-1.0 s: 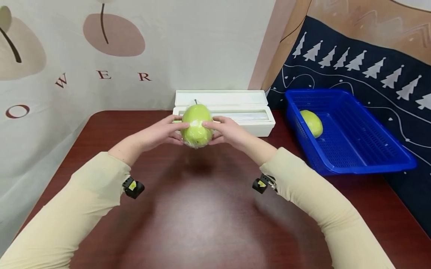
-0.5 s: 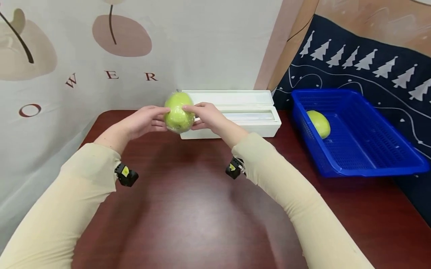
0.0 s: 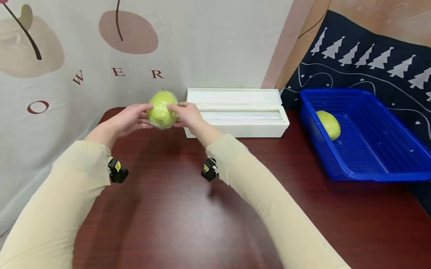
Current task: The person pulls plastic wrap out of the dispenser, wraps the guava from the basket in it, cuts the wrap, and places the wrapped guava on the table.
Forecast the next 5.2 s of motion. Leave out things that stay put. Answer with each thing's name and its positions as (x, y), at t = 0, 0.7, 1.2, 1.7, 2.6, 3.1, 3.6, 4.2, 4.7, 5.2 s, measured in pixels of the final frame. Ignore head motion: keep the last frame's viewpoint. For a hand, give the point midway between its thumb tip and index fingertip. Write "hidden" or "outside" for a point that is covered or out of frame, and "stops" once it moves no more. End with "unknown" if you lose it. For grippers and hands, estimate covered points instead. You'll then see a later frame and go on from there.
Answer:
green guava: (163, 109) (158, 117) (161, 126) (154, 127) (159, 125) stops
left hand: (149, 106) (144, 115) (148, 125) (137, 118) (186, 117) (189, 121) (189, 119) (188, 114) (189, 111) (189, 105)
right hand: (165, 106) (158, 115) (157, 124) (164, 130) (262, 114) (279, 116) (276, 118) (276, 113) (273, 110) (274, 107)

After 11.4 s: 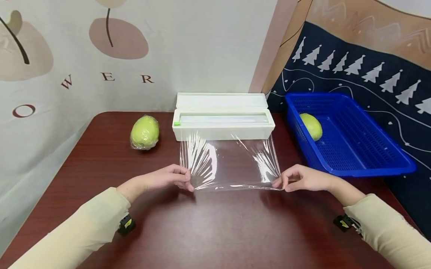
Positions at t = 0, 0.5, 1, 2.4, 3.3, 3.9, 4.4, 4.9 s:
green guava: (310, 127) (310, 127) (310, 127) (310, 127) (310, 127) (310, 127) (314, 126) (328, 111)
left hand: (180, 183) (187, 193) (186, 201) (190, 180) unknown
right hand: (280, 190) (268, 198) (268, 205) (266, 161) (327, 102) (312, 123) (310, 124) (325, 103)

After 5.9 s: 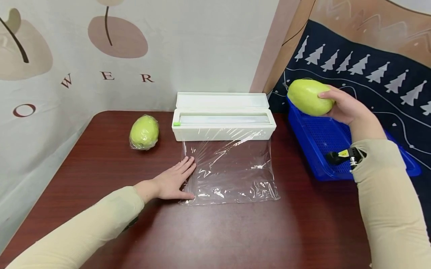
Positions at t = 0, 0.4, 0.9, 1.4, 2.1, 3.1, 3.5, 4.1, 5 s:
green guava: (305, 107) (291, 104) (262, 125) (236, 152) (231, 164) stops

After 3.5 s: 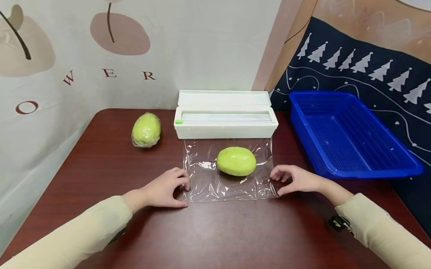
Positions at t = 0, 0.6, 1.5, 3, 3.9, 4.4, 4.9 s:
green guava: (236, 161) (236, 161) (236, 161) (236, 161) (236, 161) (236, 161) (231, 145)
clear plastic wrap sheet: (230, 170) (230, 169) (231, 163) (230, 152) (229, 150) (229, 151) (224, 151)
left hand: (181, 199) (176, 201) (175, 191) (178, 149) (178, 138) (178, 142) (181, 140)
right hand: (268, 187) (273, 195) (280, 186) (274, 148) (268, 140) unknown

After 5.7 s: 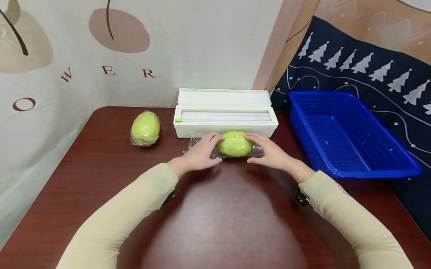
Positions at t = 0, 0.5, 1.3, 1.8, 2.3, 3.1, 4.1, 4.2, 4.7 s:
left hand: (217, 149) (218, 147) (220, 143) (220, 140) (220, 135) stops
right hand: (240, 149) (238, 145) (237, 143) (237, 141) (236, 138) stops

